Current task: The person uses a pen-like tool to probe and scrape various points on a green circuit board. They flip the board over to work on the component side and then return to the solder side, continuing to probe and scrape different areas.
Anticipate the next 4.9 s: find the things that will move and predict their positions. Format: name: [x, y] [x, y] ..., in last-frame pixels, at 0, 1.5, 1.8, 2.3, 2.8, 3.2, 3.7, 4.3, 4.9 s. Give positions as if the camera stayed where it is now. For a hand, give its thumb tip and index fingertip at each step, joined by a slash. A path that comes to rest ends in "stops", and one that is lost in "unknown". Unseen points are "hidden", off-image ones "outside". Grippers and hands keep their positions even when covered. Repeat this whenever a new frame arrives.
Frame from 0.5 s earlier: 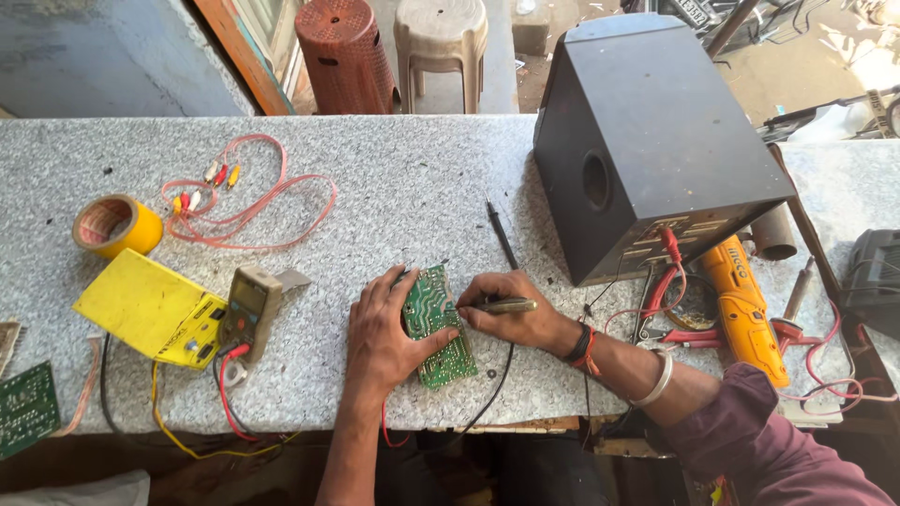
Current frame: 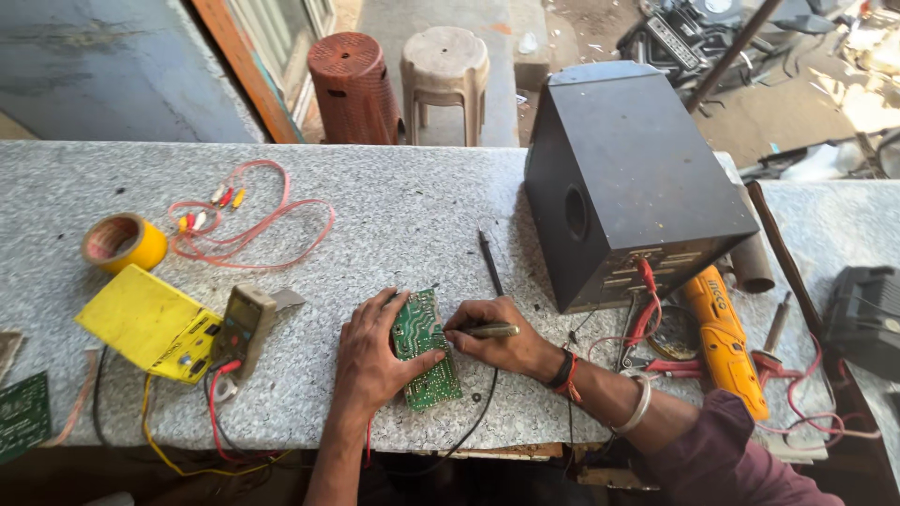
metal pen-like scraping tool: [485, 330] [511, 317] [511, 321] [500, 322] [500, 321] [500, 320] [493, 327] [504, 322] [508, 307]
left hand: [444, 360]/[402, 295] [462, 358]/[414, 288] [458, 359]/[412, 289] [458, 363]/[411, 293] [456, 359]/[410, 291] [457, 361]/[412, 292] [455, 359]/[410, 291] [466, 352]/[418, 285] [462, 356]/[416, 287]
right hand: [451, 333]/[449, 327] [477, 319]/[466, 320] [475, 322]/[465, 325] [469, 322]/[462, 326] [469, 323]/[459, 326] [470, 323]/[461, 326] [460, 340]/[458, 329] [469, 336]/[467, 326] [475, 317]/[470, 312]

